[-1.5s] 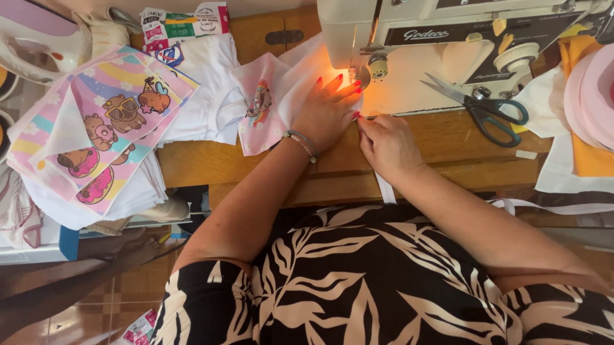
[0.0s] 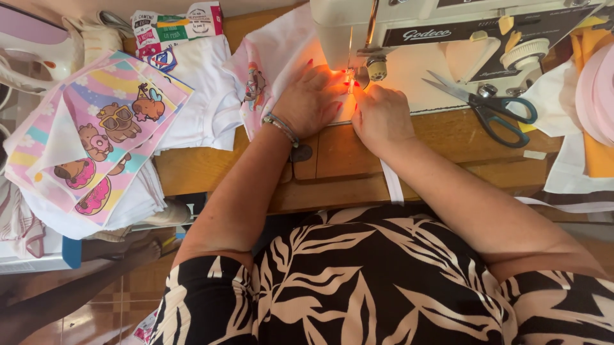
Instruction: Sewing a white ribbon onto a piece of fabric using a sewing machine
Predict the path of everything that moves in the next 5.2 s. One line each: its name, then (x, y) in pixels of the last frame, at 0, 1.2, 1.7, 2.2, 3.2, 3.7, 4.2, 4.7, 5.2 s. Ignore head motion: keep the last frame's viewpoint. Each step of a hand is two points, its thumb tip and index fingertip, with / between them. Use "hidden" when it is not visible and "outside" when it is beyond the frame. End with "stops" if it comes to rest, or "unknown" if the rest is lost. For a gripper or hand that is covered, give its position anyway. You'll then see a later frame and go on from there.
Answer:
white and pink fabric with capybara print: (284, 67) (280, 61) (280, 62) (285, 59) (281, 66) (301, 142) (307, 142) (317, 148) (318, 147)
white ribbon: (389, 172) (379, 150) (379, 150) (379, 150) (408, 149) (429, 155) (428, 148) (417, 151) (401, 168)
left hand: (338, 105)/(347, 89) (346, 108)/(348, 92) (346, 109)/(348, 92) (346, 105)/(349, 89) (287, 105)/(284, 105) (263, 81)/(261, 67) (286, 89)/(276, 87) (314, 153)/(305, 123) (313, 143)/(311, 131)

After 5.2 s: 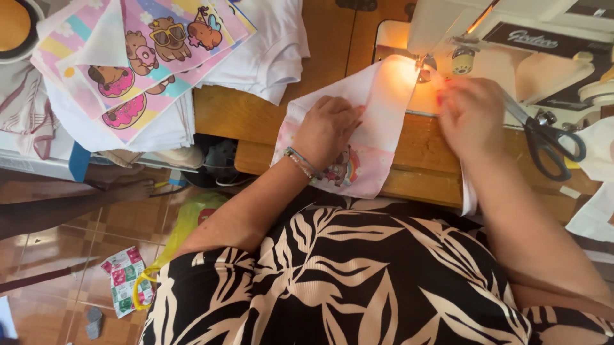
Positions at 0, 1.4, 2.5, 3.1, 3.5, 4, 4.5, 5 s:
white ribbon: (464, 168) (466, 128) stops
scissors with black and teal handles: (535, 128) (535, 128) (526, 176) (375, 145) (376, 146) (538, 179) (556, 178) (575, 178)
left hand: (361, 122)/(364, 109) (343, 141)/(337, 141) (337, 140)/(334, 140) (337, 140)/(335, 138) (336, 140)/(334, 139) (230, 207)/(226, 207) (215, 170)/(200, 160) (240, 209)/(238, 199)
right hand: (445, 102)/(437, 96) (371, 111)/(367, 111) (514, 199)/(508, 175) (376, 155)/(376, 159) (379, 158)/(381, 158) (517, 193)/(517, 162) (514, 182)/(516, 165) (570, 195)/(587, 181)

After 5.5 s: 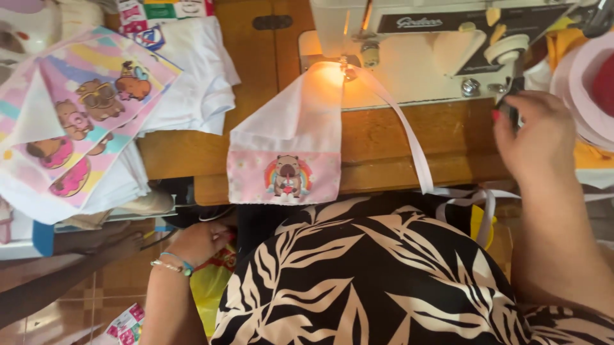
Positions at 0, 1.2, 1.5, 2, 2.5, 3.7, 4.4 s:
white ribbon: (405, 125) (421, 155) (410, 146) (388, 144) (374, 144) (361, 147) (362, 150)
left hand: (229, 237)/(229, 238) (334, 99)/(329, 84) (338, 86)/(333, 87) (331, 79)/(327, 83) (335, 83)/(331, 88) (337, 83)/(341, 77) (328, 88)/(339, 78)
right hand: (502, 112)/(507, 97) (360, 83)/(372, 85) (361, 92)/(360, 82) (352, 99)/(348, 82) (346, 102)/(347, 85) (345, 99)/(351, 90) (351, 108)/(346, 109)

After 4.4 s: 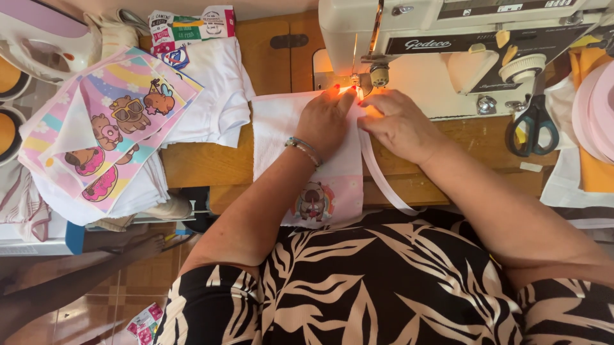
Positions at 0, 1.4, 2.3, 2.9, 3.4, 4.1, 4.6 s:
left hand: (341, 106)/(351, 96) (358, 113)/(361, 98) (359, 119)/(354, 104) (356, 120)/(353, 103) (356, 119)/(350, 103) (356, 121)/(349, 105) (351, 122)/(347, 97)
right hand: (363, 126)/(357, 127) (384, 114)/(374, 112) (373, 115)/(368, 102) (376, 113)/(370, 103) (376, 115)/(368, 105) (372, 126)/(360, 103) (372, 132)/(360, 107)

